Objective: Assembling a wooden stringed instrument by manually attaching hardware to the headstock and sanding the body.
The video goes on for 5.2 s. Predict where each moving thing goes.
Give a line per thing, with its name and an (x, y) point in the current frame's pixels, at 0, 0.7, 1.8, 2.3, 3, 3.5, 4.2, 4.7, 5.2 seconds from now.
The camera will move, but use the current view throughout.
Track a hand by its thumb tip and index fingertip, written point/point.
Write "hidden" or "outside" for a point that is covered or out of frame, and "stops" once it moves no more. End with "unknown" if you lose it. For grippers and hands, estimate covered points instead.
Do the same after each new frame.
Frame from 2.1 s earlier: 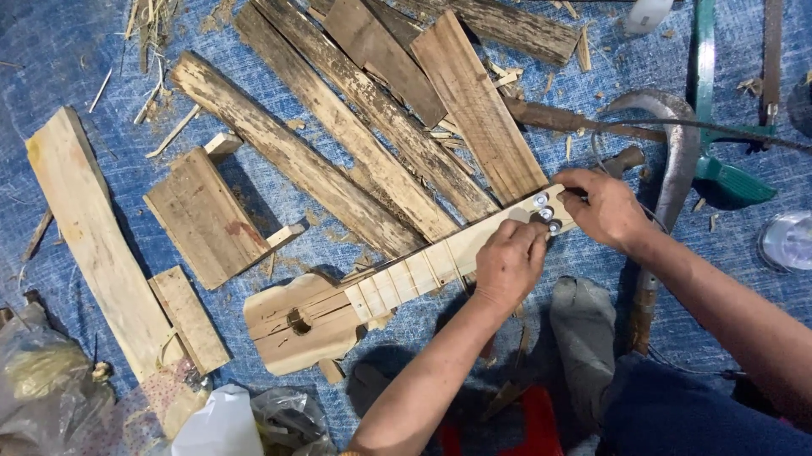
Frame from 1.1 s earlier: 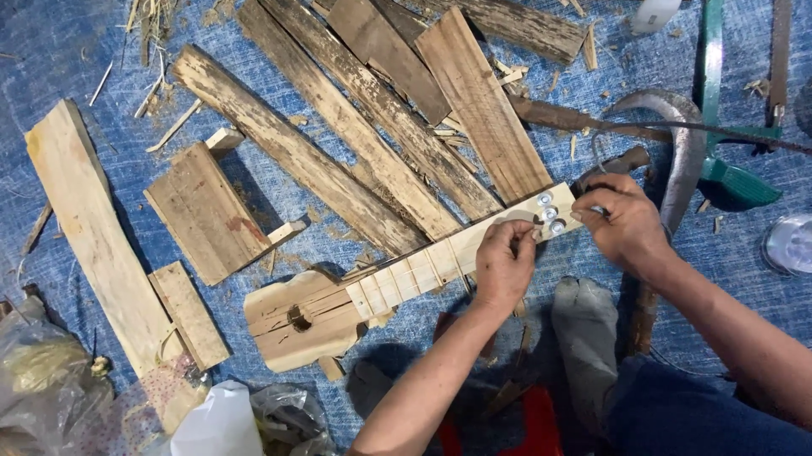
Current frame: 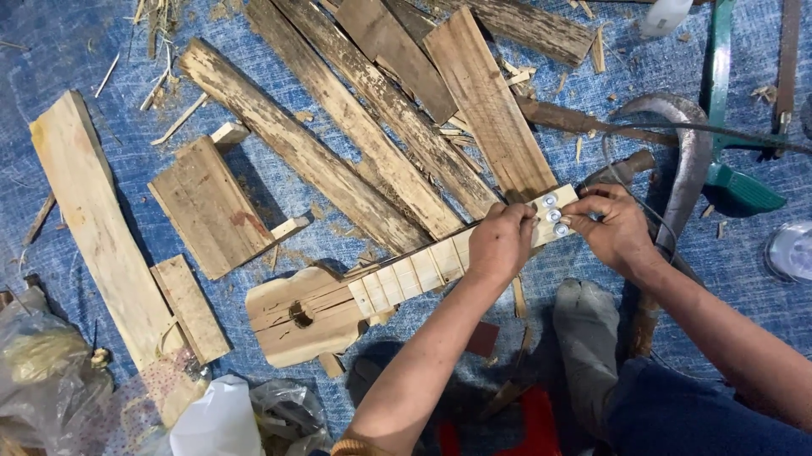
thin clear instrument string: (548, 217) (549, 205) (553, 205) (543, 192) (541, 205) (541, 207) (531, 210) (523, 217) (521, 218)
left hand: (534, 225)/(530, 216) (519, 202)/(527, 200) (536, 193)/(536, 192) (521, 179)/(526, 175) (507, 206)/(512, 203) (509, 206)/(514, 207) (485, 210)/(490, 213) (471, 228)/(473, 225) (465, 228)/(469, 227)

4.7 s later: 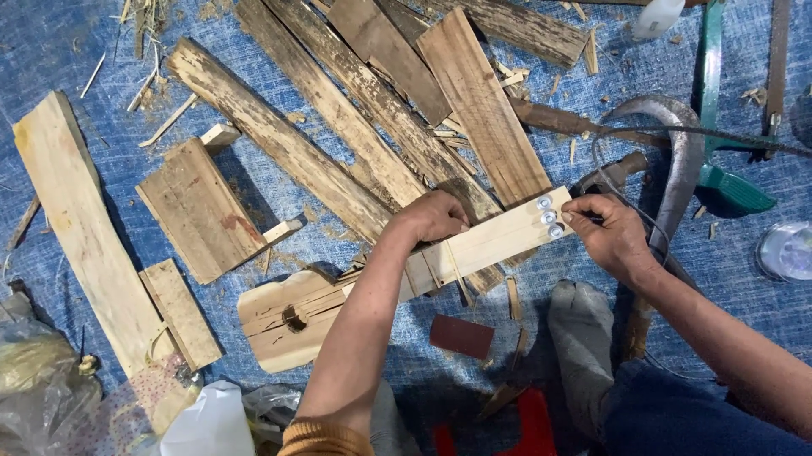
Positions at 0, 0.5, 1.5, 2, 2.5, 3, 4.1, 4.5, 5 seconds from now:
thin clear instrument string: (515, 218) (514, 219) (524, 214) (534, 212) (530, 209) (533, 204) (543, 192) (540, 201) (533, 202)
left hand: (464, 230)/(465, 226) (458, 229)/(462, 228) (483, 226)/(487, 221) (508, 219)/(509, 213) (520, 213)/(523, 211) (525, 204)/(528, 202) (540, 197)/(537, 188) (527, 206)/(528, 204) (511, 206)/(509, 218)
right hand: (569, 216)/(566, 205) (569, 215)/(566, 205) (569, 217)/(566, 204) (571, 217)/(564, 200) (568, 213)/(568, 186) (565, 211)/(565, 187) (550, 203)/(551, 191) stops

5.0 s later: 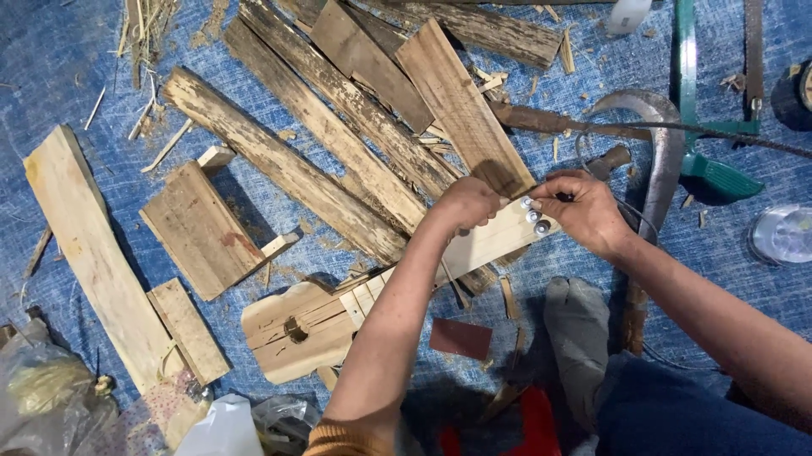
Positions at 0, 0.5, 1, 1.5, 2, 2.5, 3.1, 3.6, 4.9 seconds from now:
thin clear instrument string: (519, 200) (527, 196) (514, 212) (468, 237) (401, 262) (325, 281) (332, 292) (331, 287) (317, 291)
left hand: (497, 205)/(496, 217) (519, 198)/(522, 204) (480, 225)/(479, 223) (428, 255)/(420, 247) (398, 276)/(405, 278) (264, 306)/(265, 304) (297, 312)/(299, 301) (305, 307)/(304, 299) (302, 306)/(300, 295)
right hand: (536, 203)/(535, 190) (536, 204)/(537, 191) (554, 215)/(552, 200) (565, 215)/(545, 202) (393, 292)/(368, 242) (401, 282)/(384, 260) (363, 274)/(359, 268) (360, 275)/(359, 271) (337, 287)/(328, 282)

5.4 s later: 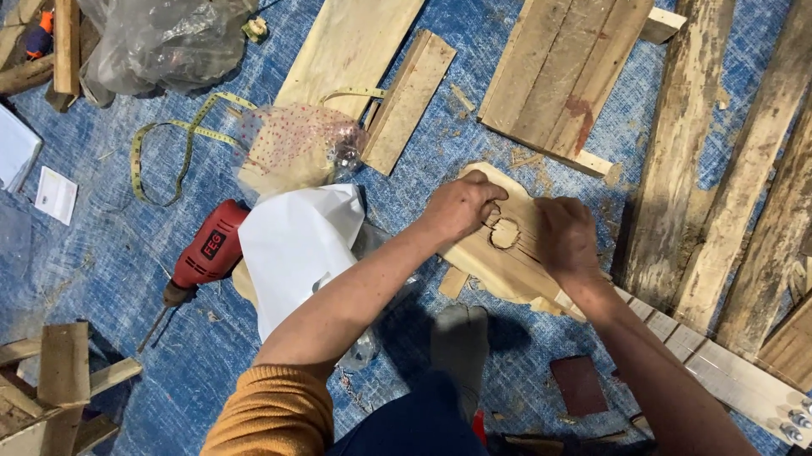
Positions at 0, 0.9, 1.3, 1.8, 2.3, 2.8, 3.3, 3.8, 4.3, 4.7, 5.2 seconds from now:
thin clear instrument string: (520, 209) (534, 219) (508, 211) (499, 199) (492, 194) (497, 187) (505, 189) (529, 252) outside outside outside
left hand: (491, 206)/(501, 198) (492, 205)/(500, 201) (491, 201)/(499, 196) (491, 201)/(492, 196) (487, 198)/(490, 193) (486, 195)/(491, 188) (491, 195)/(495, 187) (526, 265)/(524, 246) outside/(590, 451) outside outside
right hand: (539, 213)/(534, 201) (566, 244)/(568, 237) (525, 220)/(518, 211) (506, 206)/(502, 195) (506, 196)/(495, 188) (513, 186)/(503, 181) (536, 194)/(517, 186) (535, 256)/(532, 245) outside/(622, 426) outside outside

